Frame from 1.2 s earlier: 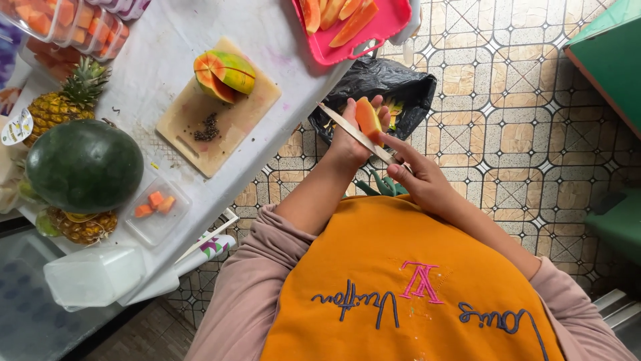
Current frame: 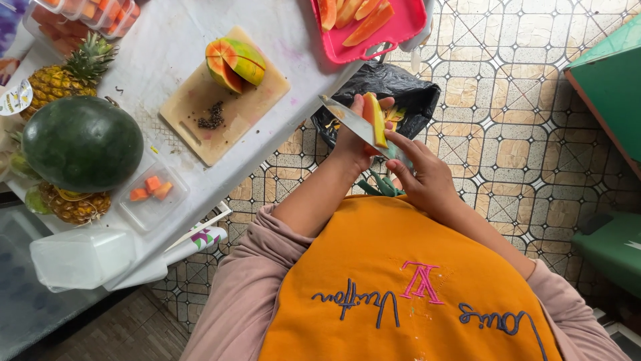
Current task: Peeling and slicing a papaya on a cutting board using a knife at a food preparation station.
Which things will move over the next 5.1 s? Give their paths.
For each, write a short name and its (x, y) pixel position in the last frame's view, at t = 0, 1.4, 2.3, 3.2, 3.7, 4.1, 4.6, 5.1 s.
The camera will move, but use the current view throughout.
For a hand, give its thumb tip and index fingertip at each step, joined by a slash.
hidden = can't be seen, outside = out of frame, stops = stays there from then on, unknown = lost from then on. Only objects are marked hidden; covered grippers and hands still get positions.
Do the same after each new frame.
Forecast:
large kitchen knife: (379, 140) (340, 167) (367, 150) (382, 168) (397, 165) (391, 156) (382, 145) (385, 132)
papaya wedge: (372, 120) (329, 160) (309, 153) (368, 131) (387, 132) (386, 140) (378, 147) (378, 150)
strip of papaya peel: (379, 122) (354, 163) (392, 146) hidden hidden hidden hidden hidden
strip of papaya peel: hidden hidden hidden (378, 128) (397, 133) (396, 139) (388, 145) (392, 143)
left hand: (354, 96)/(373, 94) (334, 126)/(345, 137) (309, 125)/(322, 125) (357, 105)/(369, 110) (379, 101)/(388, 105) (379, 106)/(390, 107) (370, 112)/(382, 111) (375, 136)/(381, 109)
right hand: (389, 160)/(387, 131) (336, 162)/(335, 133) (370, 140)/(364, 156) (395, 183)/(384, 146) (410, 182)/(406, 148) (406, 177)/(404, 143) (398, 164)/(393, 132) (400, 148)/(393, 121)

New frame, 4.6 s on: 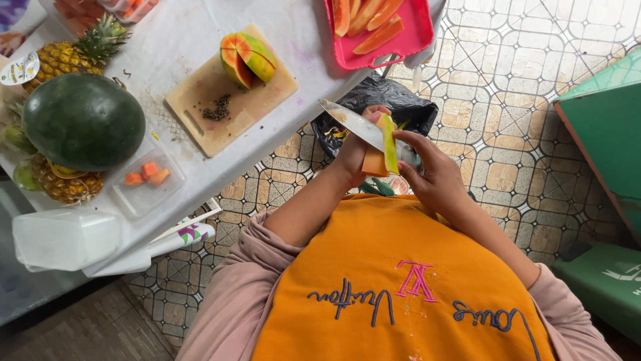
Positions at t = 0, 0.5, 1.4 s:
papaya wedge: (379, 146) (379, 148) (345, 153)
strip of papaya peel: (390, 143) (393, 142) (410, 141)
left hand: (374, 111)/(385, 112) (378, 135)/(385, 111) (351, 157)/(354, 124)
right hand: (398, 162)/(396, 130) (401, 146)/(397, 121) (391, 141)/(391, 153)

